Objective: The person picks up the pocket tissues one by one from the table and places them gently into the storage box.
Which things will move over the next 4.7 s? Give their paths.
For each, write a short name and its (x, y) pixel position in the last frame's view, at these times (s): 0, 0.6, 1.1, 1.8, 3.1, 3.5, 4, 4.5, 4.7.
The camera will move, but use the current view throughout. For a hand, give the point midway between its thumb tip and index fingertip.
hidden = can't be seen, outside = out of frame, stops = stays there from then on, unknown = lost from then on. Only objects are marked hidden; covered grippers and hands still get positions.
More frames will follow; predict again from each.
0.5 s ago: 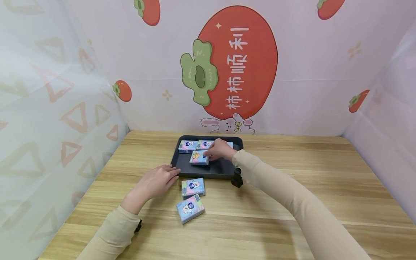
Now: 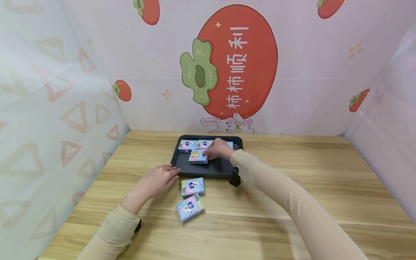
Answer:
blue pocket tissue pack with yellow cartoon: (198, 157) (196, 156) (193, 157) (191, 156) (185, 157) stops
right hand: (202, 153) (200, 153) (197, 154) (196, 154) (191, 153) stops

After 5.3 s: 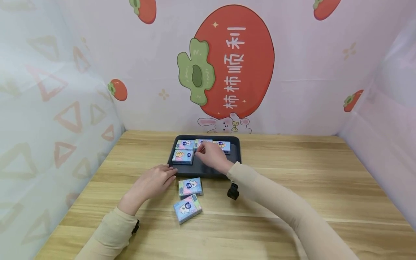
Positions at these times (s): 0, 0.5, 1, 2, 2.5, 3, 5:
blue pocket tissue pack with white cartoon: (190, 187) (190, 187) (190, 187) (191, 188) (192, 187) (193, 188) (203, 189)
right hand: (193, 155) (194, 166) (193, 179) (191, 186) (193, 187) (195, 187) (205, 187)

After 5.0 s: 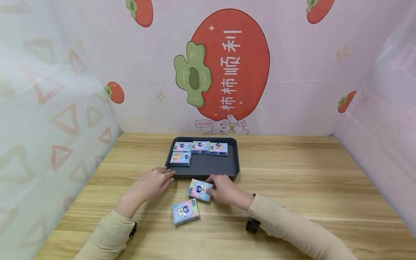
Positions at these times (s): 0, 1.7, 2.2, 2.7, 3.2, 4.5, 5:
blue pocket tissue pack with white cartoon: (201, 190) (204, 182) (206, 180) (206, 172) (205, 167) (203, 158) (203, 157)
right hand: (203, 188) (206, 178) (208, 175) (208, 168) (207, 163) (206, 154) (205, 154)

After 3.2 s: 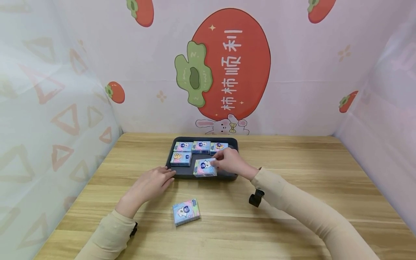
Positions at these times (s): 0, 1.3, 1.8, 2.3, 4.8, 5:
blue pocket tissue pack with white cartoon: (205, 168) (204, 158) (204, 157) stops
right hand: (208, 164) (206, 154) stops

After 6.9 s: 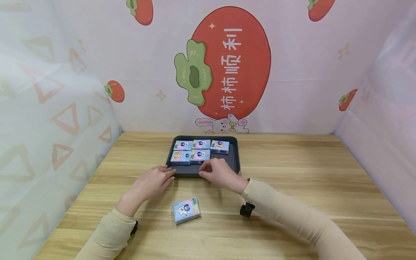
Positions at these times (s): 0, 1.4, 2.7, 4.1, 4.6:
blue pocket tissue pack with white cartoon: (187, 210) (186, 210) (189, 211) (195, 200) (201, 192)
right hand: (196, 174) (186, 207) (188, 212) (198, 197) (205, 188)

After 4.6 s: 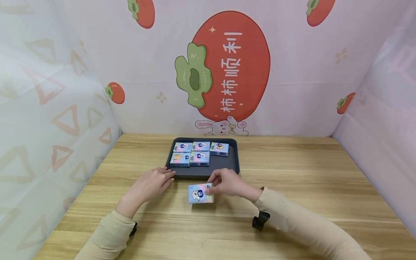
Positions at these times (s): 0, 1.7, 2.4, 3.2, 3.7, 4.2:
blue pocket tissue pack with white cartoon: (201, 194) (219, 165) (221, 163) (221, 157) stops
right hand: (205, 190) (223, 163) (224, 160) (224, 154) stops

